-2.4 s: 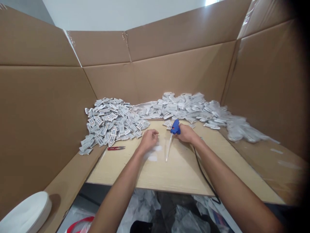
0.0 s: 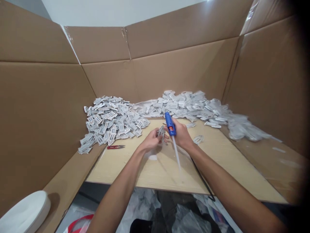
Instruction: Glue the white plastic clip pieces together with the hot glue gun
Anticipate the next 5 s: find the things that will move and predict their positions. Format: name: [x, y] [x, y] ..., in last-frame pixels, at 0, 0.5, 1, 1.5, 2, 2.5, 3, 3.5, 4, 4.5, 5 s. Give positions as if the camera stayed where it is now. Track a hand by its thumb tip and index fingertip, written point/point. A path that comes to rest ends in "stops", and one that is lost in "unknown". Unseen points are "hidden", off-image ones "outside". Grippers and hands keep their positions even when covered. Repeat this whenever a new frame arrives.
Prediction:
blue hot glue gun: [170, 124] [165, 127] [169, 123] [166, 128] [166, 127] [162, 128] [172, 123] [169, 126] [169, 126] [159, 134] [177, 123]
white slotted plastic clip: [161, 132] [160, 133] [154, 129] [154, 128] [154, 128] [153, 127] [155, 130] [156, 132] [155, 131] [154, 133] hidden
left hand: [169, 134]/[166, 133] [169, 134]/[165, 134] [158, 126]/[156, 128] [160, 131]/[157, 125] [158, 130]/[156, 127] [159, 132]/[154, 127] [156, 126]/[151, 131] [157, 127]/[154, 131] [157, 127]/[154, 131] [158, 128]/[153, 133] [134, 115]/[132, 117]
right hand: [165, 132]/[169, 128] [167, 136]/[167, 131] [164, 127]/[166, 130] [163, 129]/[165, 137] [163, 130]/[170, 139] [163, 131]/[165, 131] [167, 123]/[169, 131] [165, 126]/[169, 136] [164, 126]/[170, 137] [162, 134]/[164, 134] [175, 126]/[177, 126]

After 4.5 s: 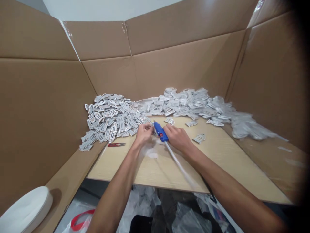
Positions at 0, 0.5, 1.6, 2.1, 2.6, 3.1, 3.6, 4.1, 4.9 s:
blue hot glue gun: [160, 132] [179, 121] [171, 121] [163, 130] [174, 120] [176, 117] [169, 120] [168, 122] [166, 126]
white slotted plastic clip: [170, 121] [170, 121] [156, 124] [147, 125] [151, 127] [158, 129] [162, 130] [161, 130] [153, 126]
left hand: [158, 126]/[154, 131] [135, 113]/[133, 115] [160, 125]/[158, 129] [148, 121]/[147, 123] [157, 126]/[154, 123] [163, 135]/[164, 128] [164, 138]/[165, 130] [164, 136]/[164, 131] [157, 124]/[153, 124]
right hand: [163, 132]/[165, 132] [176, 124]/[179, 124] [163, 130]/[164, 129] [164, 140]/[163, 136] [169, 130]/[171, 128] [166, 125]/[170, 124] [165, 129]/[170, 127] [167, 130]/[169, 127] [162, 127]/[165, 134]

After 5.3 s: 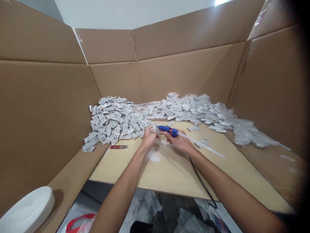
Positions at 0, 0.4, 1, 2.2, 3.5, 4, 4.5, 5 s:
blue hot glue gun: [168, 130] [169, 130] [169, 127] [173, 129] [173, 128] [172, 128] [167, 127] [188, 123]
left hand: [160, 134]/[158, 128] [162, 132]/[158, 127] [160, 132]/[156, 126] [160, 129]/[158, 132] [162, 128]/[157, 132] [162, 128]/[157, 133] [160, 130]/[156, 134] [141, 118]/[129, 112]
right hand: [164, 132]/[166, 139] [164, 132]/[165, 137] [167, 131]/[169, 132] [168, 129]/[173, 140] [168, 127]/[175, 137] [167, 129]/[172, 139] [169, 131]/[171, 131] [182, 125]/[185, 130]

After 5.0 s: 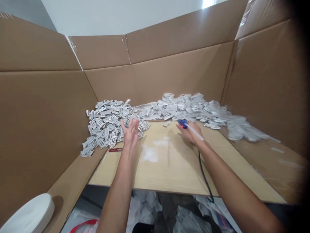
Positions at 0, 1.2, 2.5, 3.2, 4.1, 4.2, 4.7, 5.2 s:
blue hot glue gun: [183, 123] [185, 132] [172, 126] [171, 126] [170, 125] [169, 126] [166, 128] [167, 128]
white slotted plastic clip: [197, 141] [197, 141] [148, 128] [155, 133] [161, 134] [161, 134] [159, 134] [152, 130]
left hand: [137, 120]/[125, 115] [170, 143]/[169, 136] [157, 132]/[152, 130] [164, 135]/[157, 138] [165, 141]/[167, 135] [164, 142]/[166, 135] [165, 138]/[164, 134] [155, 127]/[152, 129]
right hand: [177, 124]/[181, 129] [186, 140]/[187, 139] [166, 135]/[167, 134] [165, 132]/[167, 131] [165, 130]/[167, 130] [165, 131]/[167, 131] [165, 137]/[166, 133] [162, 129]/[165, 137]

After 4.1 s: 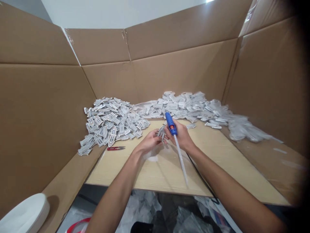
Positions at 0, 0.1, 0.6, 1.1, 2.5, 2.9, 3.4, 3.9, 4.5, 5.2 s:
white slotted plastic clip: [162, 133] [161, 133] [160, 133] [152, 128] [153, 127] [152, 126] [153, 129] [154, 131] [155, 132] [148, 137]
left hand: [166, 140]/[167, 134] [165, 141]/[166, 134] [166, 137]/[165, 133] [155, 125]/[152, 128] [158, 131]/[156, 127] [157, 132]/[152, 128] [155, 127]/[151, 128] [157, 128]/[153, 128] [156, 128]/[152, 130] [148, 133]/[144, 132]
right hand: [166, 128]/[168, 129] [166, 130]/[168, 129] [165, 135]/[167, 132] [163, 128]/[165, 136] [161, 129]/[166, 136] [163, 130]/[167, 130] [167, 123]/[167, 132] [165, 127]/[169, 138] [163, 129]/[170, 137] unknown

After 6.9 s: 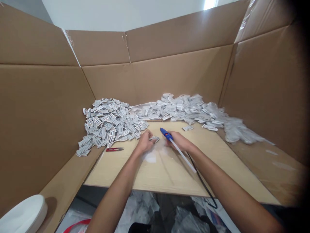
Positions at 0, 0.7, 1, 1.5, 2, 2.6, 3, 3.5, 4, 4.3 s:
blue hot glue gun: [167, 135] [173, 127] [171, 127] [169, 127] [166, 129] [164, 131] [165, 130] [161, 134] [170, 126] [168, 129]
white slotted plastic clip: [154, 138] [156, 131] [158, 133] [160, 134] [160, 135] [152, 130] [152, 130] [151, 128] [153, 131] [154, 133]
left hand: [155, 139]/[153, 137] [165, 134]/[159, 130] [167, 137]/[159, 131] [169, 140]/[164, 134] [167, 134]/[163, 135] [159, 133]/[154, 129] [158, 134]/[154, 129] [158, 132]/[154, 129] [154, 130]/[151, 133] [155, 129]/[153, 131]
right hand: [167, 144]/[167, 140] [162, 130]/[168, 134] [163, 132]/[165, 132] [164, 132]/[165, 131] [164, 134]/[167, 133] [160, 134]/[160, 138] [160, 131]/[167, 140] [157, 137]/[161, 139] [165, 127]/[169, 133] [163, 129]/[167, 136]

